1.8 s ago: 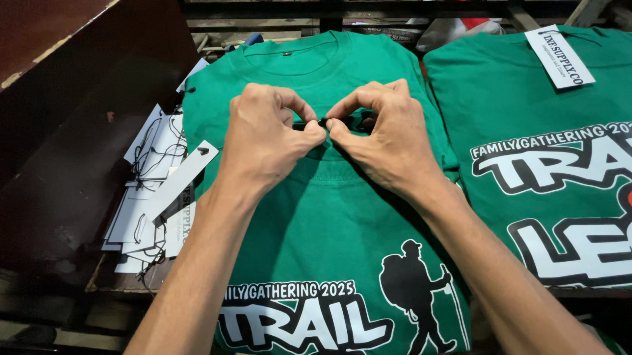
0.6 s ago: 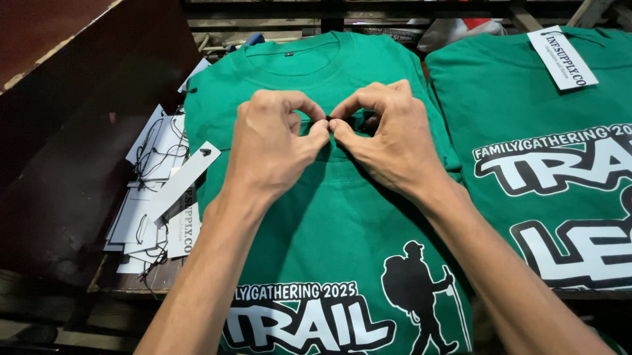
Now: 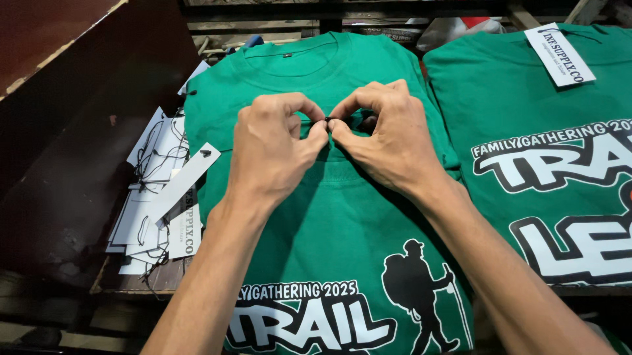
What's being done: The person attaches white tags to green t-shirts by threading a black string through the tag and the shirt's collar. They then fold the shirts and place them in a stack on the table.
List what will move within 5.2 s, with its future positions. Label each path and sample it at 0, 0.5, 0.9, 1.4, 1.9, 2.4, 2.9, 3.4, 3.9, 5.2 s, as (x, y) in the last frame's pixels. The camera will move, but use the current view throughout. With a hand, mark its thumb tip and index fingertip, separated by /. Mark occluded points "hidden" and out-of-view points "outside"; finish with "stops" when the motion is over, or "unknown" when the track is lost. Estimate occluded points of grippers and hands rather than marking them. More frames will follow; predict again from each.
left hand: (319, 128)/(318, 134) (321, 128)/(320, 135) (315, 129)/(325, 131) (319, 128)/(324, 119) (318, 127)/(317, 131) (321, 126)/(317, 130) (316, 128)/(316, 131) (321, 127)/(315, 134) (323, 125)/(316, 134) (334, 161)/(313, 162)
right hand: (335, 125)/(331, 122) (335, 124)/(328, 126) (335, 126)/(329, 125) (333, 126)/(330, 124) (333, 125)/(330, 121) (333, 124)/(332, 122) (331, 120)/(336, 126) (327, 122)/(331, 121) (329, 123)/(331, 125) (347, 124)/(351, 129)

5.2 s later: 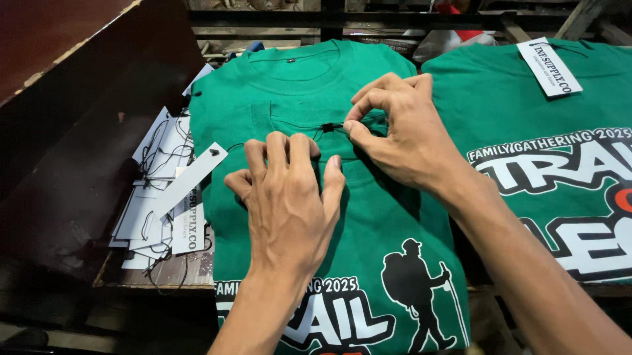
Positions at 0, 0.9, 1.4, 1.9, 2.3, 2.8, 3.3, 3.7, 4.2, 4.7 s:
folded green printed t-shirt: (334, 239) (334, 239) (334, 239) (334, 239) (334, 239) (334, 239) (330, 224) (331, 227) stops
white hang tag with black string: (190, 179) (215, 168) (257, 154) (294, 135) (289, 140) (290, 150) (288, 141) (287, 146) (287, 153) (289, 151)
left hand: (336, 161)/(316, 162) (336, 162)/(315, 165) (326, 164)/(317, 164) (326, 168)/(313, 163) (290, 159)/(260, 136) (236, 120)/(214, 106) (221, 94)/(218, 96) (248, 122)/(207, 119) (262, 142)/(234, 101) (265, 126)/(209, 96)
right hand: (349, 127)/(352, 131) (400, 111)/(408, 114) (438, 108)/(452, 111) (475, 107)/(482, 115) (437, 127)/(452, 141) (413, 101)/(410, 94) (405, 87)/(417, 88) (389, 104)/(401, 94) (404, 88)/(409, 84) (411, 81)/(426, 79)

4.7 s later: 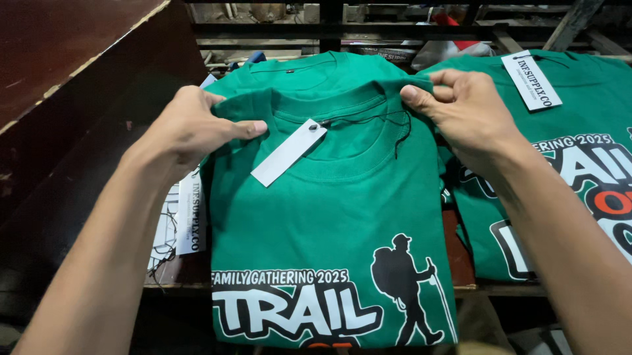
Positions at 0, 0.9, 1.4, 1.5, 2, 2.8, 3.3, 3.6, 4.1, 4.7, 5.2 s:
folded green printed t-shirt: (328, 228) (325, 204) (332, 196) (334, 193) (419, 170) (619, 171) (592, 177) (580, 170) (583, 177) (597, 183) (565, 177)
white hang tag with black string: (288, 153) (291, 132) (295, 124) (297, 121) (414, 66) outside outside outside outside outside outside
left hand: (267, 128)/(214, 100) (246, 95)/(194, 113) (243, 84)/(250, 79) (245, 81)/(252, 88) (312, 22)/(316, 50) (495, 45)/(473, 70) (476, 66)/(453, 92) (470, 63)/(445, 86) (479, 75)/(456, 103) (538, 155)/(456, 147) (534, 137)/(491, 131)
right hand: (405, 88)/(419, 86) (395, 104)/(407, 124) (421, 83)/(428, 92) (425, 80)/(432, 85) (582, 28)/(563, 23) outside outside outside outside outside outside

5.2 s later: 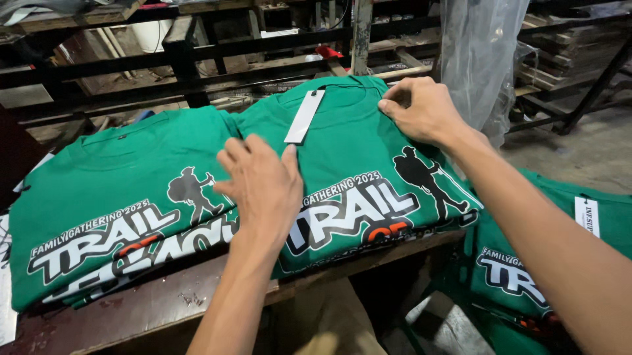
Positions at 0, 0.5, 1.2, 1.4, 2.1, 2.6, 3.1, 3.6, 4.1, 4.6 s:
white hang tag with black string: (305, 116) (305, 116) (305, 116) (305, 116) (305, 116) (305, 116) (293, 115) (283, 126) (263, 146) (257, 124)
left hand: (290, 152)/(264, 153) (318, 131)/(288, 113) (319, 111)/(308, 93) (312, 109)/(265, 97) (353, 174)/(304, 142) (298, 150)/(259, 132) (295, 122)/(284, 128) (323, 118)/(316, 120) (331, 112)/(325, 113) (332, 104)/(329, 107)
right hand: (383, 106)/(384, 102) (355, 101)/(369, 92) (331, 98)/(337, 82) (340, 97)/(372, 71) (349, 156)/(370, 120) (403, 123)/(394, 116) (403, 129)/(399, 126) (364, 100)/(366, 102) (340, 106)/(339, 103) (329, 90)/(329, 90)

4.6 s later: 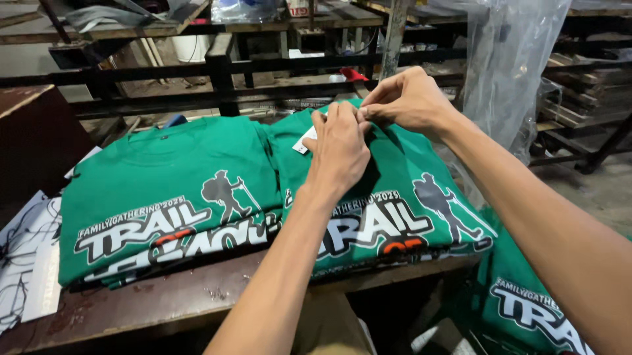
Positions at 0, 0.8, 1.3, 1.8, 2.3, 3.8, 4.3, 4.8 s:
white hang tag with black string: (307, 139) (300, 141) (327, 120) (346, 126) (355, 133) (362, 130) stops
left hand: (362, 124)/(359, 127) (358, 126)/(347, 129) (324, 133)/(310, 122) (359, 125)/(336, 118) (338, 134)/(337, 134) (360, 127)/(345, 135) (335, 130)/(308, 123) (323, 145)/(296, 132)
right hand: (361, 111)/(360, 111) (345, 118)/(372, 142) (387, 129)/(382, 117) (368, 125)/(372, 128) (378, 134)/(376, 131) (366, 114)/(367, 113) (395, 117)/(390, 113) (397, 117)/(400, 112)

